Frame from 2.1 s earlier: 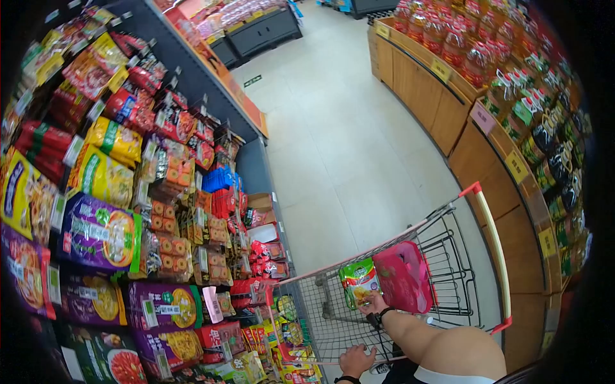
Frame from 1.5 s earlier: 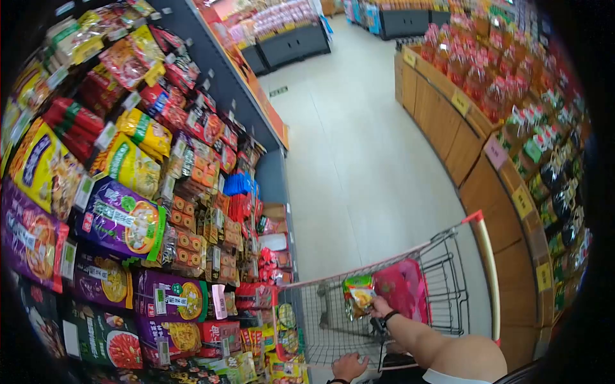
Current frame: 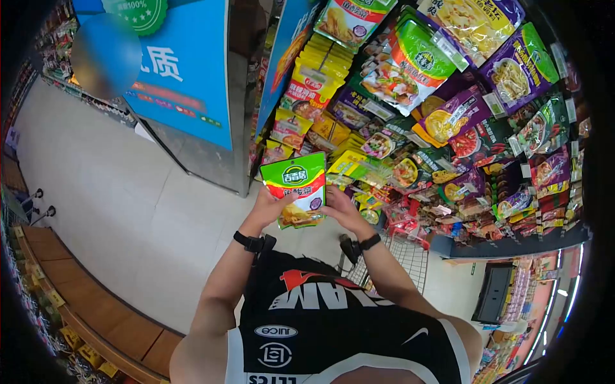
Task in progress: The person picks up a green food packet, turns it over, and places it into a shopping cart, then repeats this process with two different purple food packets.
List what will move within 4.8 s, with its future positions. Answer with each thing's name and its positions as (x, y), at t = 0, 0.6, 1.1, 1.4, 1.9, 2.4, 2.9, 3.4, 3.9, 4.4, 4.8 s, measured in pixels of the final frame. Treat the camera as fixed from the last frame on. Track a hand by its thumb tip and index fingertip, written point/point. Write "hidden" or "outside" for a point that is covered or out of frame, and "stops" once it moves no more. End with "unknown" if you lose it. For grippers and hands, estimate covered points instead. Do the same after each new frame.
green pickled vegetable packet: (297, 190) (328, 167) (356, 71) (356, 47) (364, 22) (359, 21) (352, 12) (355, 16) stops
left hand: (296, 197)/(294, 181) (298, 185)/(300, 153) (371, 72)/(365, 39) (377, 24)/(372, 3) (412, 1)/outside (385, 19)/(381, 13) (389, 104)/(385, 101) (357, 156)/(357, 153) (345, 240)/(348, 237) (369, 279)/(372, 274) (401, 281)/(402, 276)
right hand: (321, 207)/(318, 195) (331, 176)/(334, 167) (362, 93)/(373, 75) (359, 67)/(363, 55) (370, 41)/(374, 29) (362, 37)/(368, 27) (354, 26)/(366, 26) (339, 58)/(371, 47) (358, 229)/(359, 222) (380, 281)/(380, 278) (389, 285)/(385, 282)

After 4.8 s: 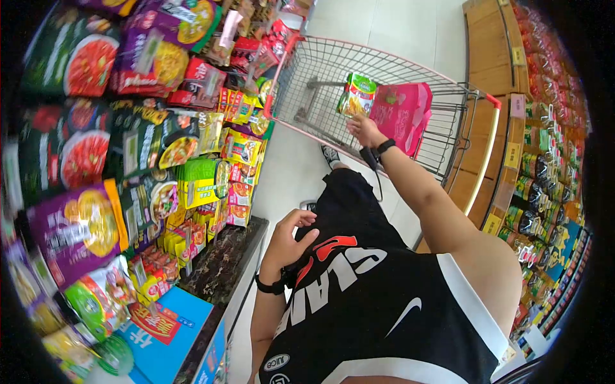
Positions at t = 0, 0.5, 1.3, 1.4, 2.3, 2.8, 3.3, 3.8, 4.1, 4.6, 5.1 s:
green pickled vegetable packet: (358, 96) (358, 96) (359, 97) (359, 97) (357, 95) (314, 94) (215, 281) (203, 334) (188, 347) (146, 347) (125, 338)
left hand: (317, 232)/(313, 217) (319, 182)/(317, 171) (326, 163)/(323, 155) (324, 166)/(321, 158) (320, 175)/(317, 169) (308, 201)/(306, 194) (228, 290)/(210, 280) (212, 344)/(199, 340) (193, 348)/(181, 345) (151, 341)/(143, 343) (130, 336)/(126, 334)
right hand: (355, 115)/(350, 117) (360, 119)/(355, 123) (354, 115)/(351, 121) (355, 114)/(351, 118) (357, 107)/(355, 109) (326, 94)/(328, 93) (254, 275)/(256, 274) (215, 324)/(197, 316) (197, 344)/(186, 336) (146, 343)/(137, 338) (124, 338)/(120, 335)

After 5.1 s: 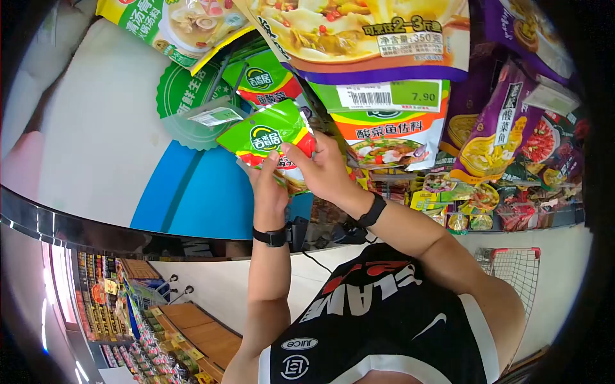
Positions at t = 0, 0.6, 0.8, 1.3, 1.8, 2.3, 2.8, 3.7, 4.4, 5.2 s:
green pickled vegetable packet: (274, 147) (248, 132) (248, 124) (261, 110) (268, 94) (274, 107) (267, 103) stops
left hand: (273, 153)/(260, 136) (252, 137)/(239, 122) (252, 130)/(240, 116) (257, 114)/(250, 104) (266, 99)/(254, 94) (296, 159)/(247, 146) outside outside/(487, 383) (524, 328)/(525, 325) (508, 339)/(512, 335)
right hand: (284, 151)/(280, 138) (261, 129)/(260, 117) (260, 121)/(258, 112) (270, 121)/(286, 86) (273, 175)/(273, 128) (287, 290)/(289, 284) (415, 317)/(414, 315) (483, 316)/(486, 308) (487, 300)/(483, 296) (493, 309)/(493, 307)

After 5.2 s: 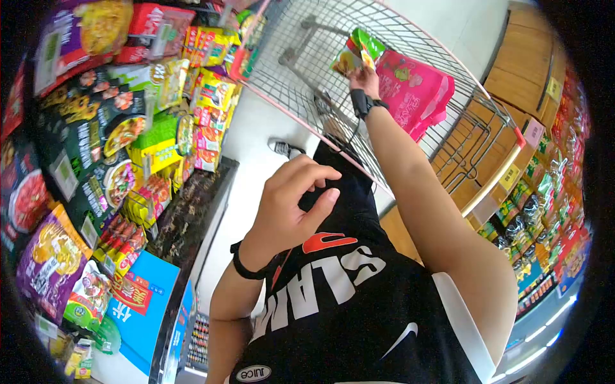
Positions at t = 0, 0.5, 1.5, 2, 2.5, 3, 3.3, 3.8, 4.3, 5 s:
green pickled vegetable packet: (365, 49) (210, 188) (154, 322) (123, 320) (117, 313) (111, 317) (109, 315) (101, 305) (100, 313) (97, 310)
left hand: (330, 192)/(334, 176) (204, 233)/(218, 208) (162, 328)/(153, 322) (125, 318)/(121, 316) (116, 320)/(114, 317) (109, 324)/(108, 320) (108, 322)/(106, 318) (100, 313)/(101, 312) (100, 318)/(108, 331) (104, 308)/(108, 323)
right hand: (364, 63)/(363, 61) (256, 233)/(255, 231) (153, 326)/(147, 322) (119, 321)/(112, 318) (125, 315)/(108, 312) (120, 308)/(111, 310) (122, 308)/(119, 309) (138, 315)/(135, 313) (154, 317)/(152, 313) (181, 293)/(179, 288)

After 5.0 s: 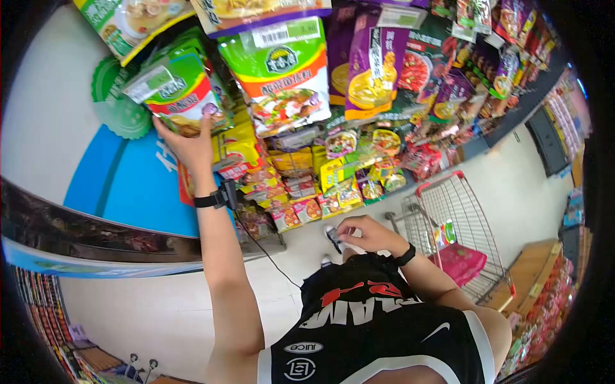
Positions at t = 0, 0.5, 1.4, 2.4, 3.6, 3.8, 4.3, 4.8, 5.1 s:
green pickled vegetable packet: (444, 234) (444, 234) (444, 234) (438, 236) (385, 228) (362, 233) (319, 213) (238, 176) (230, 127)
left hand: (209, 112)/(156, 114) (293, 190)/(286, 182) (456, 237)/(459, 231) (447, 227)/(447, 224) (387, 233)/(384, 217) (365, 242)/(362, 224) (313, 228)/(298, 210) (214, 188)/(216, 178) (194, 137)/(175, 124)
right hand: (342, 238)/(341, 234) (351, 256)/(351, 247) (439, 228)/(435, 228) (437, 241)/(433, 243) (415, 253)/(405, 258) (390, 247)/(385, 235) (331, 219)/(327, 212) (256, 167)/(250, 160) (243, 127)/(238, 122)

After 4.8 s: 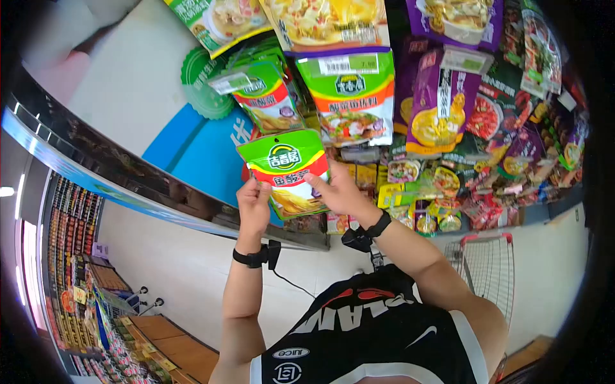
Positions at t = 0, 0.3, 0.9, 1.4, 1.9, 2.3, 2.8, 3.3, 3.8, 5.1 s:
green pickled vegetable packet: (289, 176) (294, 134) (268, 114) (262, 110) (261, 106) (264, 101) (262, 99) (262, 101) stops
left hand: (268, 178)/(274, 171) (263, 133)/(251, 118) (256, 118)/(229, 93) (258, 118)/(229, 92) (263, 120)/(231, 93) (279, 121)/(253, 97) (279, 111)/(240, 95) (283, 116)/(243, 101) (299, 160)/(264, 139) (467, 293)/(473, 283)
right hand: (305, 173)/(304, 165) (306, 136)/(304, 130) (280, 116)/(278, 111) (270, 108)/(269, 103) (270, 104)/(269, 98) (277, 106)/(278, 90) (305, 185)/(295, 165) (456, 351)/outside outside unknown

